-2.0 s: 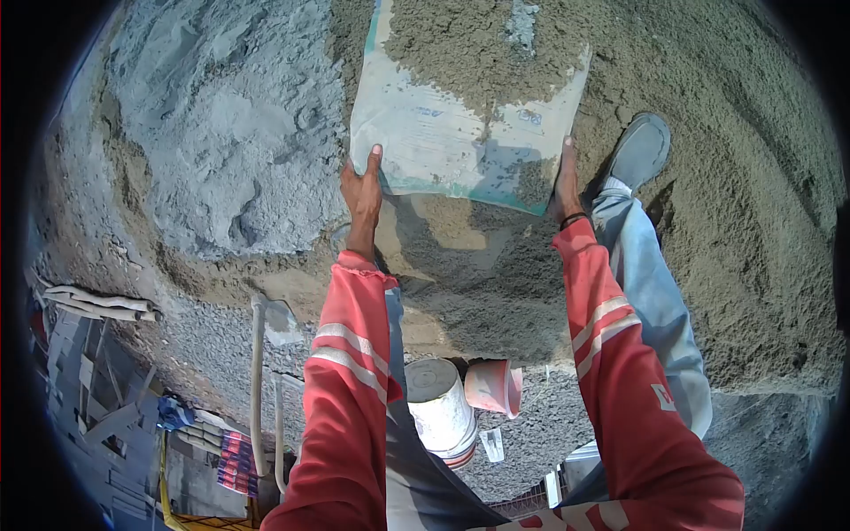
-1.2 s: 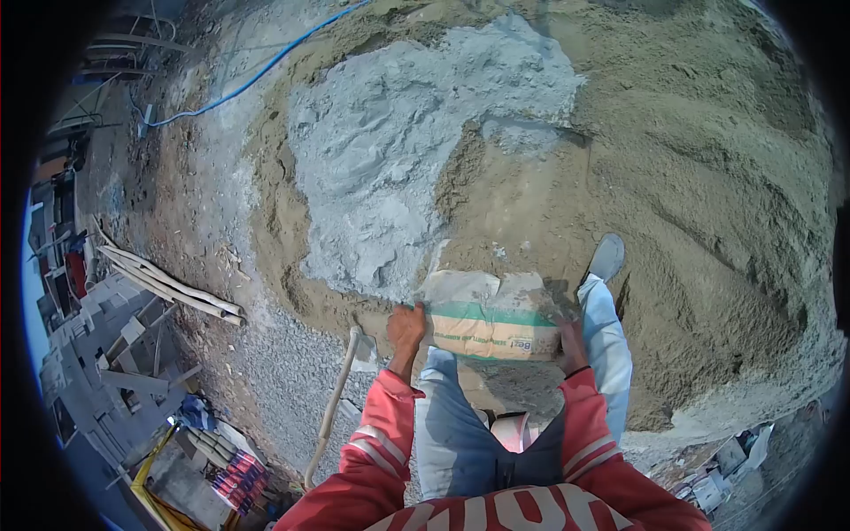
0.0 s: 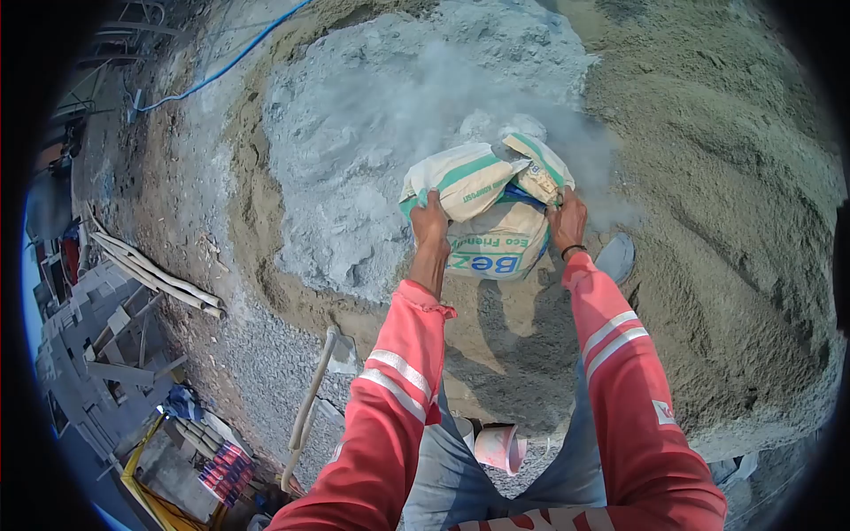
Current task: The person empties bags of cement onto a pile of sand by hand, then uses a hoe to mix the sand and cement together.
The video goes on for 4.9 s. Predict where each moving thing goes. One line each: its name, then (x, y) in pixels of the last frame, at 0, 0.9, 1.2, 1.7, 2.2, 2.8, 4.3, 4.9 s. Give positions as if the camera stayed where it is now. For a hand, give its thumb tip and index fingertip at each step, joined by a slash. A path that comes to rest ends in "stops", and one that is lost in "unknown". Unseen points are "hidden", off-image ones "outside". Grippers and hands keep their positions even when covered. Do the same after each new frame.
paper cement bag with green and blue print: (489, 206) (484, 191) (497, 218) (498, 220) (498, 220) (493, 198) (518, 190) (503, 205)
left hand: (433, 189)/(431, 192) (411, 220)/(419, 220) (439, 231)/(432, 252) (448, 289)/(439, 271) (456, 285)/(442, 294) (449, 264)/(427, 264) (467, 164)/(456, 155) (424, 206)/(413, 190)
right hand: (551, 201)/(561, 182) (551, 241)/(538, 240) (558, 274)/(552, 279) (519, 312)/(532, 294) (540, 302)/(546, 300) (565, 285)/(568, 282) (586, 190)/(590, 187) (601, 210)/(604, 199)

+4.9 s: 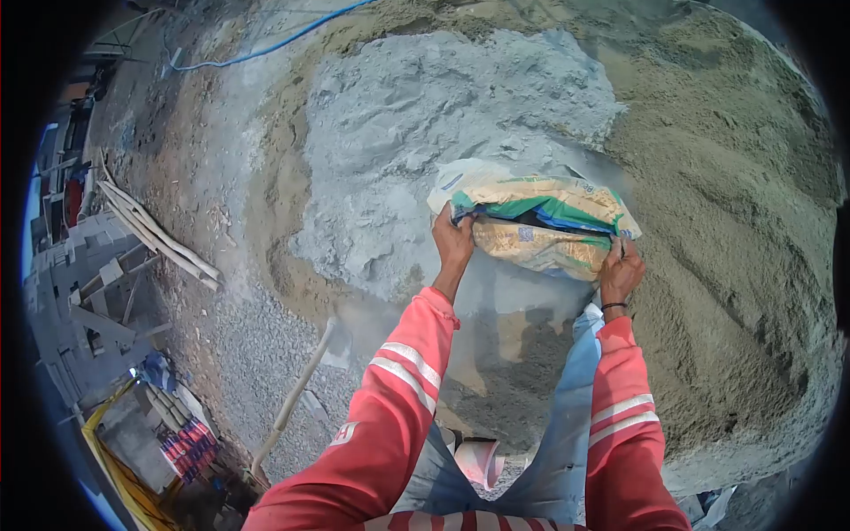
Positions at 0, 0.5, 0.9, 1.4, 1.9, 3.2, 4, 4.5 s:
paper cement bag with green and blue print: (538, 219) (443, 243) (386, 270) (568, 397) (500, 393) hidden hidden hidden
left hand: (469, 208)/(460, 193) (453, 285)/(448, 261) (329, 397)/(287, 352) (259, 439)/(255, 436) (226, 418)/(223, 417) (94, 102)/(97, 94) (147, 166)/(154, 163) (138, 199)/(147, 199)
right hand: (617, 235)/(620, 227) (480, 258)/(504, 258) (434, 310)/(465, 301) (590, 427)/(615, 437) (530, 434)/(561, 449) unknown

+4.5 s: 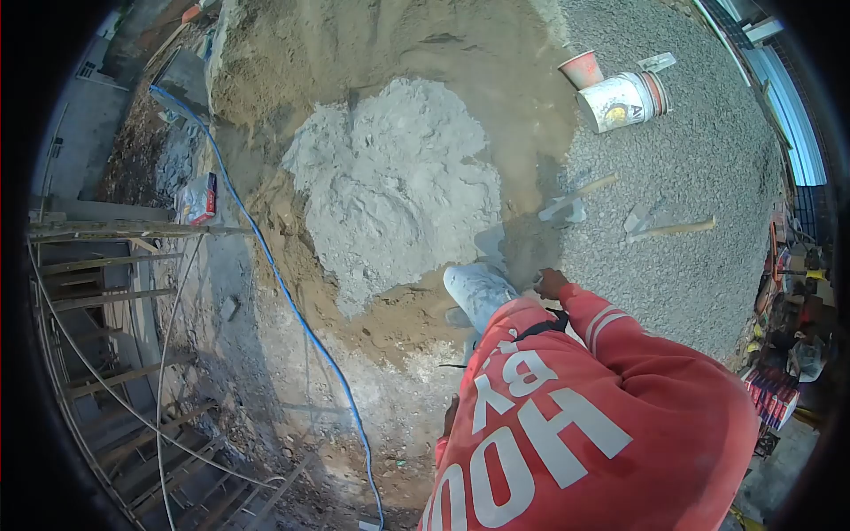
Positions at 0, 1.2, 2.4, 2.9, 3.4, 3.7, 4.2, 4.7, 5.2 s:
hoe with straight wooden handle: (579, 194) (568, 192) (378, 254) (335, 231) (391, 208) (422, 211) (475, 209) (433, 144) (451, 119)
left hand: (462, 391)/(464, 387) (540, 216)/(538, 224) (382, 244)/(382, 247) (340, 219)/(341, 221) (396, 198)/(396, 201) (418, 199)/(419, 201) (471, 195)/(473, 196) (424, 130)/(425, 131) (450, 110)/(452, 112)
right hand: (533, 284)/(535, 275) (601, 207)/(599, 197) (438, 261)/(429, 252) (390, 229)/(385, 225) (423, 201)/(423, 201) (473, 208)/(472, 207) (547, 198)/(542, 194) (503, 121)/(498, 120) (498, 94)/(492, 94)

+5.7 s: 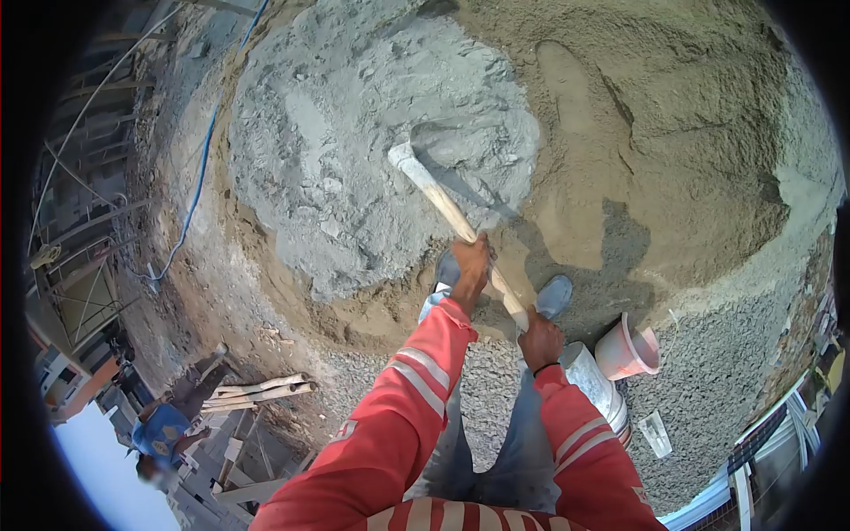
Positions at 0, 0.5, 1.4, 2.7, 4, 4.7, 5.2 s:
hoe with straight wooden handle: (458, 226) (515, 179) (696, 334) (514, 301) (739, 319) (616, 302) (598, 284)
left hand: (482, 226)/(476, 229) (516, 162)/(517, 168) (634, 419)/(622, 411) (437, 341)/(434, 331) (704, 345)/(699, 332) (556, 336)/(555, 316) (542, 328)/(540, 310)
right hand: (528, 325)/(529, 305) (589, 243)/(588, 231) (673, 345)/(672, 344) (537, 266)/(540, 269) (731, 310)/(731, 319) (601, 305)/(594, 309) (638, 366)/(647, 358)

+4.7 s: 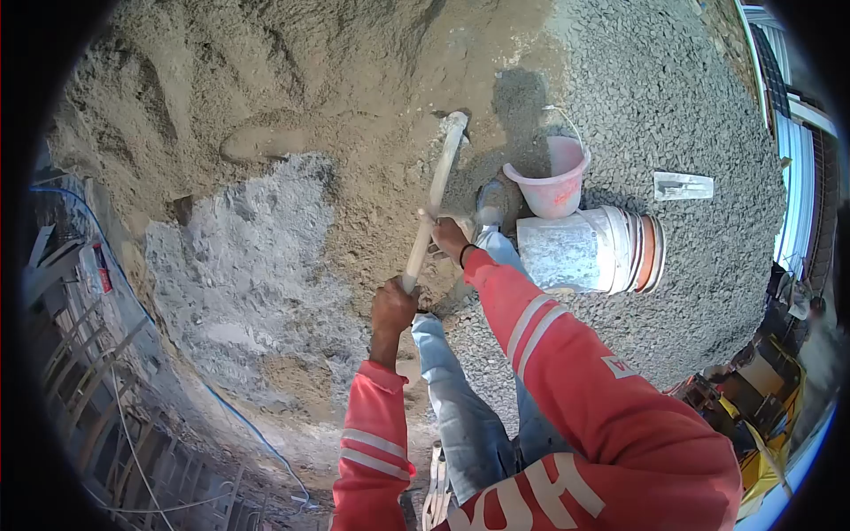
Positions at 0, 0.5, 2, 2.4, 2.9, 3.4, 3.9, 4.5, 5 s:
hoe with straight wooden handle: (434, 199) (406, 210) (404, 209) (410, 210) (427, 243) (519, 159) (402, 281) (510, 131) (478, 174)
small pink bucket: (550, 178) (549, 181) (696, 262) (676, 251) stops
left hand: (418, 285)/(397, 277) (397, 296)/(378, 291) (387, 294)/(376, 305) (399, 302)/(384, 308) (402, 368)/(391, 368) (512, 230)/(494, 224) (378, 372)/(368, 365) (482, 255)/(469, 246) (495, 250)/(480, 252)
right hand: (428, 217)/(437, 221) (561, 183)/(559, 168) (716, 261)/(724, 263) (504, 229)/(506, 230) (409, 250)/(413, 260) (510, 149)/(512, 154) (389, 284)/(393, 288) (479, 158)/(497, 152) (469, 188)/(484, 177)

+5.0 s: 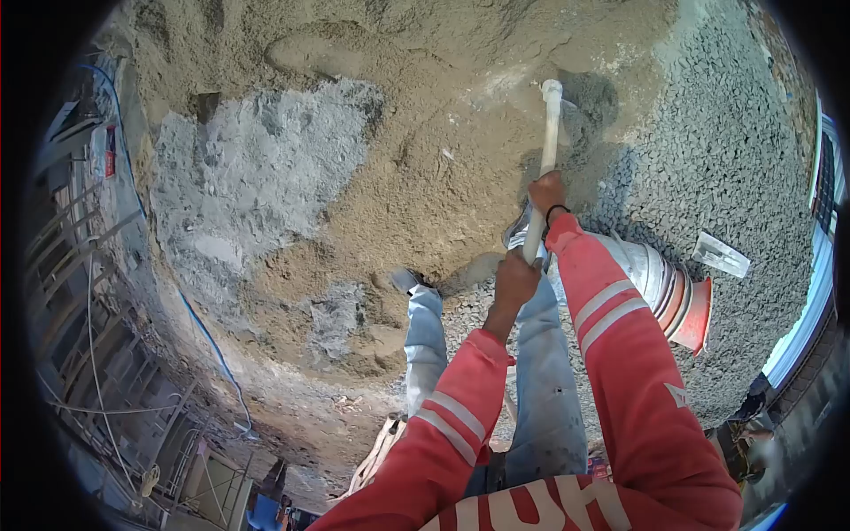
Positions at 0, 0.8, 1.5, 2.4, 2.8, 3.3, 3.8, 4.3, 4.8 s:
hoe with straight wooden handle: (547, 166) (318, 371) (611, 224) (324, 409) (201, 250) outside (382, 35) (325, 259) (284, 394)
left hand: (541, 254)/(523, 250) (302, 449)/(295, 439) (559, 301)/(547, 287) (328, 472)/(321, 470) (319, 402)/(312, 394) (394, 13)/(383, 12) (380, 176)/(374, 170) (294, 332)/(295, 322) (293, 458)/(287, 454)
right hand: (530, 177)/(549, 171) (311, 363)/(314, 360) (591, 211)/(594, 211) (317, 420)/(321, 417) (214, 369)/(221, 358) outside (378, 44)/(401, 47) (346, 195)/(346, 196) (276, 399)/(280, 397)

